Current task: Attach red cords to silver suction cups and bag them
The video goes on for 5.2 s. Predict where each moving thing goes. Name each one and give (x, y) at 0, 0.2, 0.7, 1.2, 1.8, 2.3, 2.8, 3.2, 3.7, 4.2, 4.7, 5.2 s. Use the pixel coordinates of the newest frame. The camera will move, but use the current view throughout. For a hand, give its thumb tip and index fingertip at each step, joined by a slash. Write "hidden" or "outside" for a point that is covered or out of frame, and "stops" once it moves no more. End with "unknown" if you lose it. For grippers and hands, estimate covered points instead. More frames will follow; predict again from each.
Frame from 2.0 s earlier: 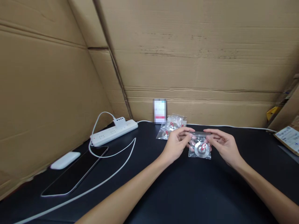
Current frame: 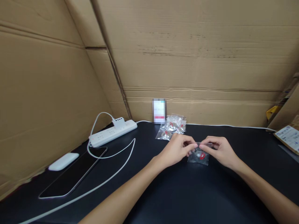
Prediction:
small clear zip bag: (199, 154) (199, 153) (196, 153) (195, 152) (190, 141) (175, 130) (177, 133) hidden hidden hidden hidden hidden
pile of bagged silver cups: (171, 127) (171, 127) (171, 127) (171, 127) (171, 127) (171, 127) (176, 127) (174, 124) (177, 125) (213, 127) (223, 129) (215, 128)
left hand: (198, 146)/(198, 151) (196, 145)/(195, 152) (194, 144)/(191, 151) (195, 145)/(196, 144) (190, 135)/(188, 137) (173, 127)/(173, 121) (168, 129)/(170, 125) (172, 128)/(170, 122) (181, 129)/(179, 125) (220, 135)/(210, 126) (228, 139)/(219, 129) (217, 143)/(210, 128)
right hand: (200, 146)/(199, 148) (202, 145)/(201, 146) (203, 144)/(201, 145) (202, 145)/(201, 146) (200, 143)/(199, 141) (199, 145)/(199, 144) (177, 155)/(182, 130) (168, 138)/(171, 119) (175, 134)/(175, 122) (210, 136)/(208, 126) (220, 139)/(217, 127) (211, 138)/(210, 124)

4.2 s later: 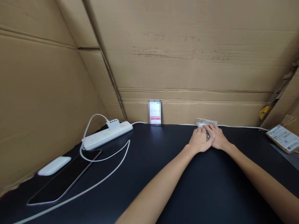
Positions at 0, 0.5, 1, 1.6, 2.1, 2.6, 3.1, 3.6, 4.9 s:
small clear zip bag: hidden hidden hidden (212, 132) (192, 150) (189, 159) (191, 159) (193, 151) (189, 144)
pile of bagged silver cups: (207, 129) (217, 130) (208, 130) stops
silver suction cup: hidden hidden hidden hidden (194, 153) (189, 162) (191, 159) (187, 157) (189, 144)
left hand: (215, 136)/(206, 127) (222, 140)/(215, 130) (212, 144)/(206, 129) (187, 151)/(187, 141) (194, 149)/(194, 141) (193, 149)/(193, 151) (193, 148)/(195, 151) (193, 154)/(191, 145) (190, 146)/(188, 139)
right hand: (206, 136)/(203, 126) (215, 139)/(212, 128) (206, 138)/(206, 125) (217, 134)/(217, 133) (197, 141)/(196, 144) (194, 150)/(192, 143) (196, 145)/(194, 147) (201, 138)/(201, 138) (195, 148)/(193, 146)

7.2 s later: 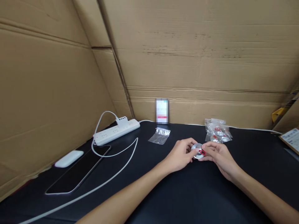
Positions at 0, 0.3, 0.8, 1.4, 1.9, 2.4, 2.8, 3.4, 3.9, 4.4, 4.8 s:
silver suction cup: (197, 151) (191, 147) (189, 145) (197, 151) (187, 147) stops
silver suction cup: (199, 152) (204, 145) (203, 149) (203, 148) (204, 148) (204, 148) (203, 148) (201, 149) stops
red cord loop: hidden (191, 147) (189, 145) (200, 153) (211, 142) hidden hidden hidden (211, 147) stops
left hand: (200, 149)/(200, 148) (194, 145)/(192, 145) (191, 145)/(191, 144) (199, 153)/(201, 151) (186, 146)/(188, 145) (190, 145)/(191, 143) (202, 162)/(207, 153) (202, 163)/(204, 152) (196, 153)/(197, 145) (191, 150)/(191, 147) (190, 147)/(190, 143)
right hand: (203, 146)/(202, 149) (207, 141)/(206, 144) (205, 153)/(199, 153) (202, 152)/(199, 154) (213, 141)/(209, 143) (205, 149)/(201, 151) (206, 151)/(205, 153) (209, 140)/(211, 147) (212, 146)/(211, 148) (212, 147)/(211, 149) (210, 144)/(209, 144)

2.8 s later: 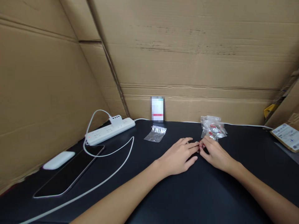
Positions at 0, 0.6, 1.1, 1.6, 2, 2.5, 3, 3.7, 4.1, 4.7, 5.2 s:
red cord loop: hidden hidden (206, 143) (206, 143) (206, 143) (206, 143) (206, 143) (207, 142) (198, 150) (198, 156) (196, 158)
red cord loop: (201, 146) (203, 138) (203, 138) (203, 138) (204, 138) (202, 142) (195, 156) stops
left hand: (198, 158)/(203, 149) (198, 158)/(200, 148) (192, 149)/(193, 142) (187, 147)/(188, 144) (186, 144)/(187, 140) (186, 141)/(186, 140) stops
right hand: (201, 147)/(201, 149) (205, 136)/(207, 143) (208, 143)/(207, 145) (208, 143)/(207, 145) (206, 140)/(205, 140) (202, 143)/(199, 144) (197, 155)/(195, 156) (209, 142)/(209, 144) (202, 149)/(201, 152) (199, 158)/(197, 160) (196, 161)/(193, 161)

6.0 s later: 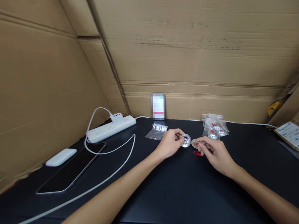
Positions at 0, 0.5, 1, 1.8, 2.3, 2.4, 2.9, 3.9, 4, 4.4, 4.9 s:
silver suction cup: (185, 141) (192, 143) (194, 144) (198, 145) (197, 146) (197, 146) (197, 145) (194, 142) (188, 137) (181, 139) (181, 142)
red cord loop: (197, 144) (199, 145) (201, 144) hidden hidden hidden (200, 146) (193, 144) (187, 137) (180, 141) (181, 143)
red cord loop: (197, 154) (197, 154) (197, 154) (197, 154) (197, 154) (197, 154) (197, 154) (197, 154) (197, 154) (197, 152) (202, 140)
left hand: (185, 139)/(186, 138) (194, 141)/(194, 140) (197, 144)/(197, 142) (198, 146)/(199, 142) (198, 147)/(198, 145) (198, 146)/(196, 144) (197, 147)/(194, 143) (194, 142)/(196, 145) (188, 138)/(190, 140) (181, 139)/(182, 142) (180, 141)/(184, 136)
right hand: (199, 145)/(196, 145) (197, 147)/(195, 145) (200, 145)/(198, 147) (202, 146)/(199, 149) (201, 147)/(198, 152) (200, 148)/(197, 151) (194, 154)/(197, 137) (197, 150)/(194, 138) (201, 146)/(196, 141) (200, 153)/(199, 155) (203, 142)/(201, 141)

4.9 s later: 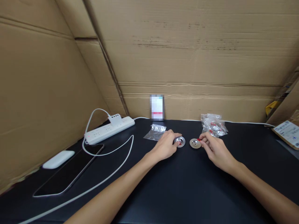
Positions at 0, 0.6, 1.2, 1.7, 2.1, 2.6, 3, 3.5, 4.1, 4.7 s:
silver suction cup: (195, 143) (196, 144) (194, 138) (195, 139) (196, 140) (196, 144) (195, 145) (196, 143) (198, 149) (201, 140)
red cord loop: (200, 139) (200, 140) (196, 142) (198, 143) (201, 143) (201, 145) (194, 147) (198, 144) (197, 147) (201, 140)
left hand: (179, 141)/(183, 136) (196, 144)/(196, 139) (194, 138)/(195, 139) (197, 141)/(198, 142) (199, 145)/(203, 143) (197, 146)/(201, 150) (194, 144)/(195, 147) (196, 143)/(196, 147) (194, 142)/(194, 145) (179, 141)/(181, 136)
right hand: (201, 142)/(199, 141) (201, 140)/(198, 140) (200, 144)/(195, 142) (201, 144)/(196, 143) (201, 143)/(198, 142) (200, 144)/(197, 145) (200, 147)/(194, 146) (196, 150)/(197, 135) (194, 153)/(199, 145) (200, 139)/(199, 139)

